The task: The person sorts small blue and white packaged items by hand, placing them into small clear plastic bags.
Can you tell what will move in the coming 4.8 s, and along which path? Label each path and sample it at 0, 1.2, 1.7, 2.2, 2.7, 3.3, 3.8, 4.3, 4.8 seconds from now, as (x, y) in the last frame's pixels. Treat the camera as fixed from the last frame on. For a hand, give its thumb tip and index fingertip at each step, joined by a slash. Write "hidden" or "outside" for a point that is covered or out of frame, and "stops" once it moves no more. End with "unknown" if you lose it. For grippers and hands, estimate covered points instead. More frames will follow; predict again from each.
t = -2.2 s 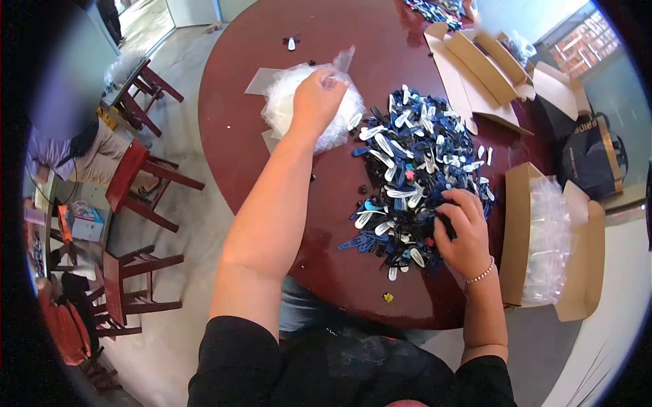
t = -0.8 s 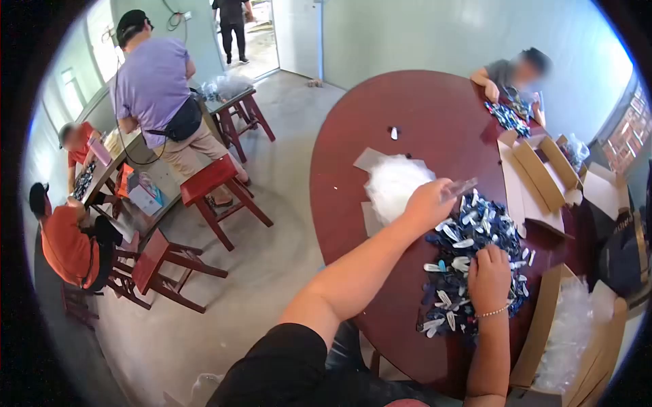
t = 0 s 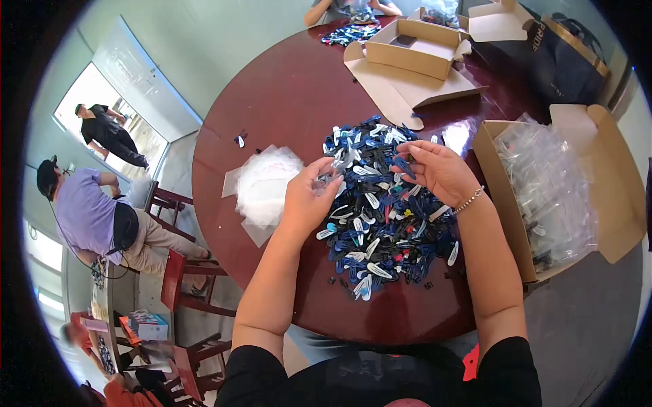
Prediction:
small clear plastic bag: (331, 174) (335, 171) (339, 172) (346, 173) (347, 172) (349, 182) (359, 182) (358, 180) (337, 165)
left hand: (340, 181)/(330, 160) (337, 182)/(328, 160) (340, 184)/(330, 165) (341, 187)/(330, 168) (340, 187)/(329, 166) (342, 192)/(334, 163) (350, 197)/(341, 167) (350, 198)/(342, 167) (338, 181)/(325, 155)
right hand: (413, 149)/(400, 150) (392, 173)/(387, 170) (366, 218)/(365, 205) (363, 214)/(366, 207) (359, 202)/(362, 195) (362, 192)/(360, 176) (381, 171)/(372, 160) (383, 164)/(368, 157) (382, 194)/(380, 180)

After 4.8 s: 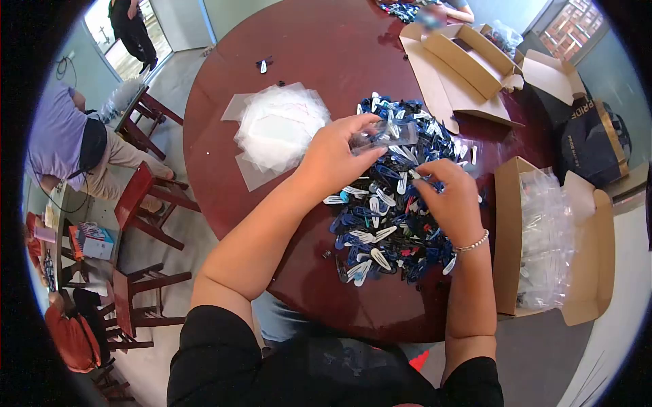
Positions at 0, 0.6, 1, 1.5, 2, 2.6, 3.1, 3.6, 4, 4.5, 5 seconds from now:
small clear plastic bag: (385, 135) (378, 129) (378, 132) (387, 140) (389, 142) (387, 147) (388, 147) (391, 151) (394, 158) (403, 176) (392, 142)
white snap hair clip: hidden hidden hidden hidden hidden (452, 165) (471, 180) (478, 197) (478, 197) hidden hidden
beige hair clip: hidden hidden hidden hidden hidden (455, 223) (455, 223) (455, 222) (461, 222) (412, 184) hidden
left hand: (381, 153)/(375, 119) (372, 145)/(366, 118) (373, 147)/(367, 119) (377, 155)/(373, 125) (380, 158)/(375, 130) (378, 156)/(376, 131) (381, 161)/(380, 137) (383, 162)/(383, 138) (386, 168)/(387, 142) (389, 180)/(396, 148) (396, 162)/(397, 135)
right hand: (418, 184)/(422, 170) (431, 175)/(431, 167) (420, 180)/(424, 169) (416, 186)/(426, 176) (443, 177)/(447, 165) (455, 175)/(457, 161) (486, 174)/(485, 173) (466, 221)/(468, 222) (471, 217)/(470, 222) (428, 185)/(429, 174) (446, 177)/(448, 162)

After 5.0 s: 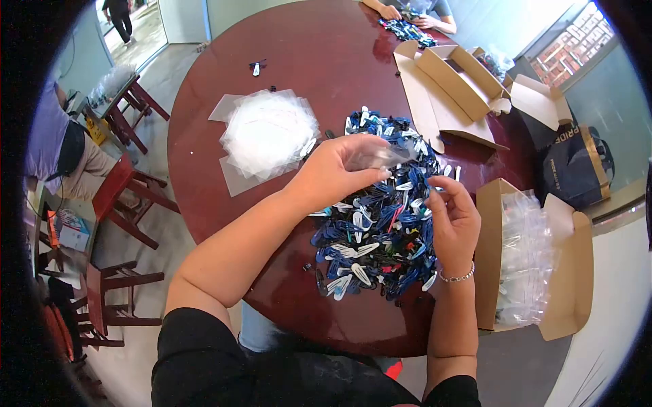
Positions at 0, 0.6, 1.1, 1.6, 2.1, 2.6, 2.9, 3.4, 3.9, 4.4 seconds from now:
small clear plastic bag: (381, 157) (400, 208) (531, 223) (529, 243) hidden hidden hidden hidden hidden hidden
small clear plastic bag: hidden hidden hidden hidden hidden hidden hidden hidden (263, 139) (388, 136)
small clear plastic bag: hidden hidden hidden hidden hidden hidden hidden hidden (291, 138) (401, 139)
left hand: (384, 177)/(387, 150) (386, 229)/(389, 219) (391, 219)/(398, 207) (388, 210)/(394, 198) (410, 274)/(382, 258) (403, 259)/(371, 248) (404, 260)/(372, 248) (404, 254)/(386, 244) (395, 241)/(385, 227) (380, 159)/(375, 136)
right hand: (432, 195)/(435, 180) (396, 213)/(407, 187) (538, 220)/(536, 218) (533, 249)/(546, 245) (350, 194)/(348, 169) (294, 157)/(289, 112) (281, 130)/(281, 91) (273, 168)/(268, 143) (281, 151)/(286, 143) (408, 146)/(390, 153)

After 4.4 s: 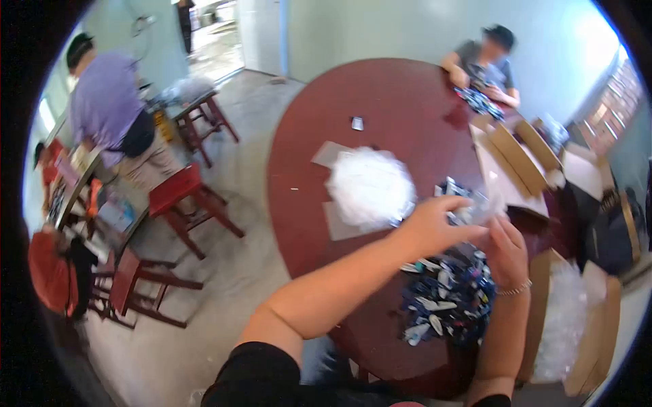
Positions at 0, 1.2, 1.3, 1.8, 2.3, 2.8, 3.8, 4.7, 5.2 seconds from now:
small clear plastic bag: (481, 212) (446, 187) (450, 191) (458, 199) (466, 209) (495, 233) (485, 248) (466, 248) (466, 255)
small clear plastic bag: (481, 212) (446, 214) stops
left hand: (475, 230)/(470, 210) (442, 187)/(440, 191) (442, 187)/(442, 193) (453, 192)/(451, 201) (465, 207)/(469, 211) (472, 238)/(475, 194) (460, 245)/(468, 234) (454, 250)/(473, 230) (453, 272)/(480, 244)
right hand: (494, 221)/(480, 225) (491, 229)/(498, 219) (493, 227)/(505, 214) (464, 258)/(461, 246) (484, 232)/(472, 212) (499, 243)/(500, 237) (481, 260)/(479, 245) (464, 265)/(463, 249) (458, 279)/(455, 265)

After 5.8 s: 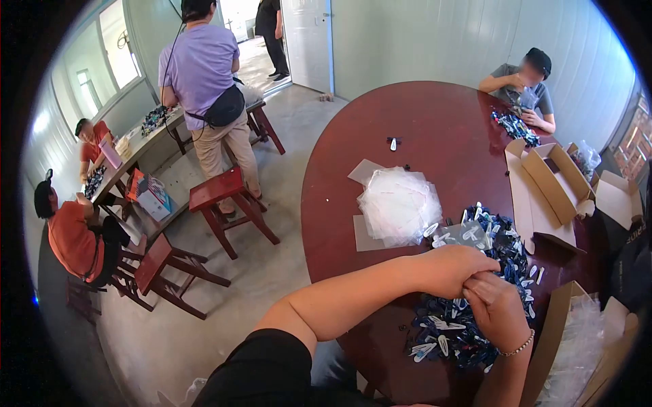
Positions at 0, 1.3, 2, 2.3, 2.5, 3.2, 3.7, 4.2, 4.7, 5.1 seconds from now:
small clear plastic bag: (479, 278) (479, 259) (482, 260) (481, 259) (480, 259) (479, 255) (469, 207) (478, 211) (478, 217) (489, 230)
left hand: (466, 294)/(495, 269) (475, 279)/(481, 251) (474, 276)/(483, 251) (475, 276)/(483, 250) (474, 275)/(482, 250) (477, 282)/(487, 259) (479, 227)/(478, 217) (483, 231)/(480, 220) (481, 239)/(476, 225) (486, 249)/(483, 233)
right hand: (468, 293)/(466, 282) (527, 281)/(529, 266) (512, 273)/(517, 266) (518, 265)/(522, 258) (519, 264)/(521, 255) (510, 265)/(515, 252) (456, 301)/(457, 288) (432, 276)/(429, 266) (439, 274)/(436, 260) (438, 274)/(436, 261)

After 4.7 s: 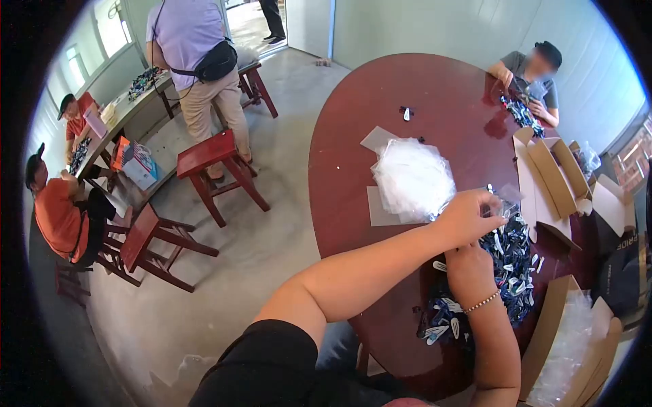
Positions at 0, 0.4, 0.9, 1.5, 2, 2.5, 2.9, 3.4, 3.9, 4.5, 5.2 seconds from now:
small clear plastic bag: (499, 201) (509, 216) (479, 198) (469, 182) (224, 102) (274, 53) (484, 85) (508, 236) (495, 235) (499, 246) (497, 275)
handful of small black clips: hidden hidden (494, 252) (513, 242) (506, 248) (511, 248) (521, 250) (544, 249) (543, 246) (553, 252) (550, 248)
left hand: (502, 225)/(496, 210) (505, 236)/(502, 219) (480, 215)/(476, 203) (478, 197)/(475, 185) (232, 115)/(209, 100) (294, 64)/(258, 50) (498, 109)/(490, 87) (511, 255)/(512, 230) (499, 253)/(501, 227) (499, 266)/(505, 235) (503, 292)/(511, 269)
right hand: (453, 255)/(451, 241) (451, 255)/(450, 242) (485, 248)/(488, 238) (524, 236)/(522, 228) (517, 229)/(511, 226) (516, 230)/(510, 231) (527, 226)/(521, 229) (558, 234)/(551, 234) (565, 239)/(553, 227) (575, 248)/(565, 229) (571, 236)/(554, 218)

